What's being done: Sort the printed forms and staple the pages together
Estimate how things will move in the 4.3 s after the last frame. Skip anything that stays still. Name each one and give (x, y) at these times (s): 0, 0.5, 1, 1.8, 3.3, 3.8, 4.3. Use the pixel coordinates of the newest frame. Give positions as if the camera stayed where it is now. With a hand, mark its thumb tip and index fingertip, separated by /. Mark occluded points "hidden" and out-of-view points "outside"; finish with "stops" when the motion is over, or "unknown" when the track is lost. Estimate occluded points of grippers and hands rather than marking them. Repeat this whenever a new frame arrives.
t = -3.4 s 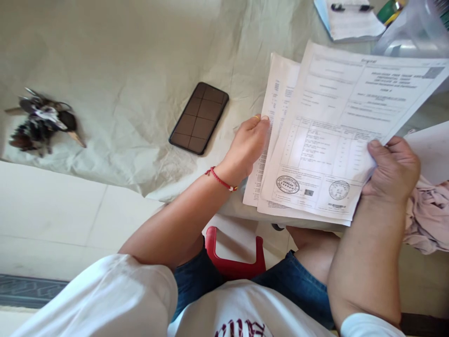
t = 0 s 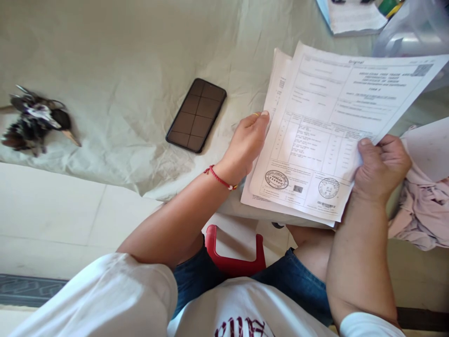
stack of white printed forms: (327, 132) (328, 130) (322, 134) (313, 138) (303, 132) (304, 128) (331, 104)
left hand: (271, 109)/(275, 118) (270, 116)/(277, 122) (265, 113)/(274, 121) (269, 112)/(279, 119) (270, 110)/(278, 121) (268, 107)/(275, 119) (287, 104)/(284, 115)
right hand: (359, 142)/(366, 140) (363, 141)/(372, 140) (367, 143)/(369, 148) (357, 145)/(358, 149) (331, 145)/(345, 139) (325, 155)/(328, 143) (339, 149)/(349, 134)

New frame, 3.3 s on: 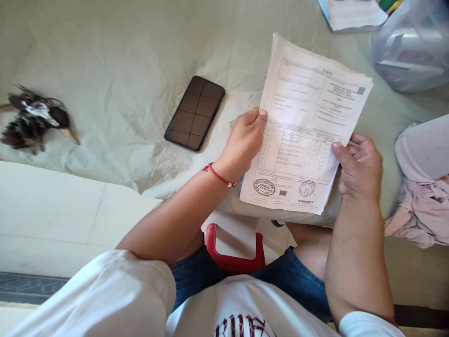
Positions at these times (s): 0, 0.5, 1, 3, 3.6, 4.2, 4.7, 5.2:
stack of white printed forms: (302, 129) (303, 125) (329, 101) (385, 94) (338, 138) (297, 242) (285, 248) (290, 256)
left hand: (269, 107)/(277, 118) (267, 104)/(273, 116) (285, 100)/(282, 112) (303, 151)/(292, 142) (318, 137)/(308, 145) (279, 228)/(275, 221) (252, 227)/(253, 219) (262, 218)/(257, 217)
right hand: (330, 142)/(344, 136) (324, 152)/(327, 140) (337, 146)/(348, 131) (343, 162)/(364, 130) (340, 175)/(332, 161) (332, 259)/(314, 239) (324, 270)/(311, 252) (327, 274)/(310, 250)

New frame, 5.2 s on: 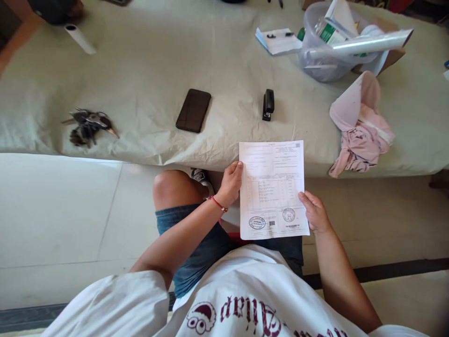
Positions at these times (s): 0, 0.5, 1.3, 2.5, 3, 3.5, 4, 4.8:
left hand: (246, 159)/(245, 169) (245, 157)/(239, 172) (254, 155)/(258, 167) (249, 157)/(253, 168) stops
right hand: (297, 191)/(290, 190) (296, 181)/(293, 186) (300, 182)/(299, 185) (296, 185)/(294, 190) (298, 186)/(296, 191) (299, 186)/(297, 191) (299, 186)/(297, 191) (297, 189)/(292, 188)

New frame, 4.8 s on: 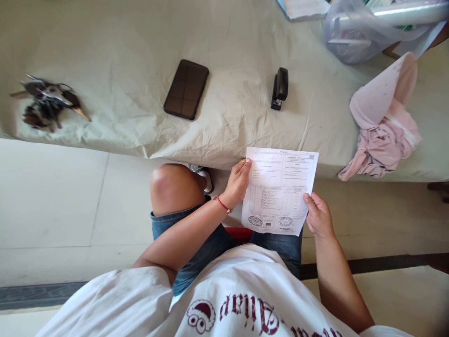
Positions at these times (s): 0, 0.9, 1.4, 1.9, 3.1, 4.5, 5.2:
stack of white printed forms: (279, 190) (281, 186) (288, 179) (285, 179) (277, 184) (274, 186) (271, 190)
black stapler: (279, 88) (279, 88) (279, 88) (279, 88) (279, 88) (279, 88) (274, 110)
left hand: (254, 156)/(256, 165) (257, 161)/(256, 173) (260, 165)/(259, 174) (254, 167)/(249, 180) (252, 158)/(246, 173) (251, 157)/(249, 171) (255, 158)/(250, 175)
right hand: (303, 193)/(296, 190) (307, 187)/(300, 188) (314, 181)/(307, 186) (315, 180)/(311, 192) (307, 186)/(304, 191) (289, 97)/(293, 90) (267, 112)/(273, 93)

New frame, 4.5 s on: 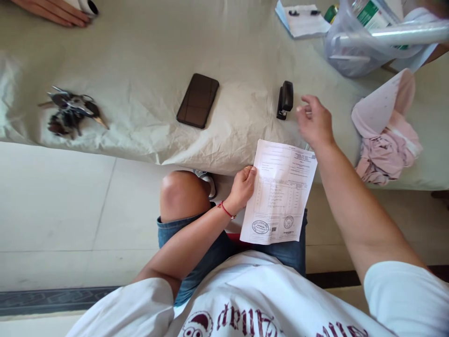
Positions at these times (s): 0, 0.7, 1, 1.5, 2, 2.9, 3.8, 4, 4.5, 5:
black stapler: (285, 100) (279, 120) (279, 129) (279, 132) (279, 132) (277, 131) (278, 133) (280, 132) (279, 130) (296, 97)
left hand: (258, 164)/(255, 178) (261, 165)/(256, 182) (264, 167)/(257, 184) (262, 169)/(256, 184) (263, 167)/(257, 183) (262, 169)/(258, 183) (279, 181)/(276, 184) (277, 184)/(275, 191) (272, 188)/(271, 192) (271, 186)/(271, 191)
right hand: (293, 108)/(297, 101) (272, 122)/(278, 104) (272, 133)/(278, 116) (275, 130)/(278, 120) (277, 134)/(276, 122) (258, 112)/(262, 106) (262, 110)/(265, 114) (263, 104)/(265, 111) (270, 146)/(271, 133) (298, 106)/(301, 96)

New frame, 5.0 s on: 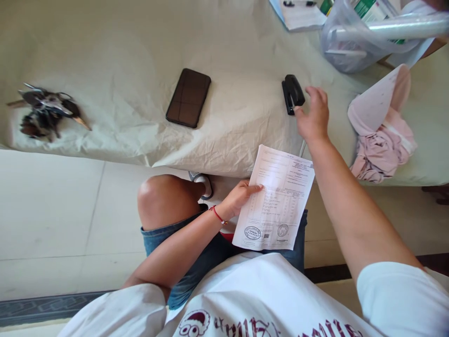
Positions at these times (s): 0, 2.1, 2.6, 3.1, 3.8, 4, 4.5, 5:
stack of white printed forms: (274, 199) (285, 197) (276, 187) (278, 185) (270, 178) (273, 177) (282, 150) (276, 133)
left hand: (268, 186)/(268, 191) (260, 178)/(259, 177) (259, 174)/(258, 179) (254, 171)/(254, 180) (252, 168)/(250, 180) (256, 168)/(255, 178) (260, 144)/(260, 155) (256, 125)/(255, 134)
right hand: (294, 103)/(298, 92) (303, 210)/(295, 195) unknown

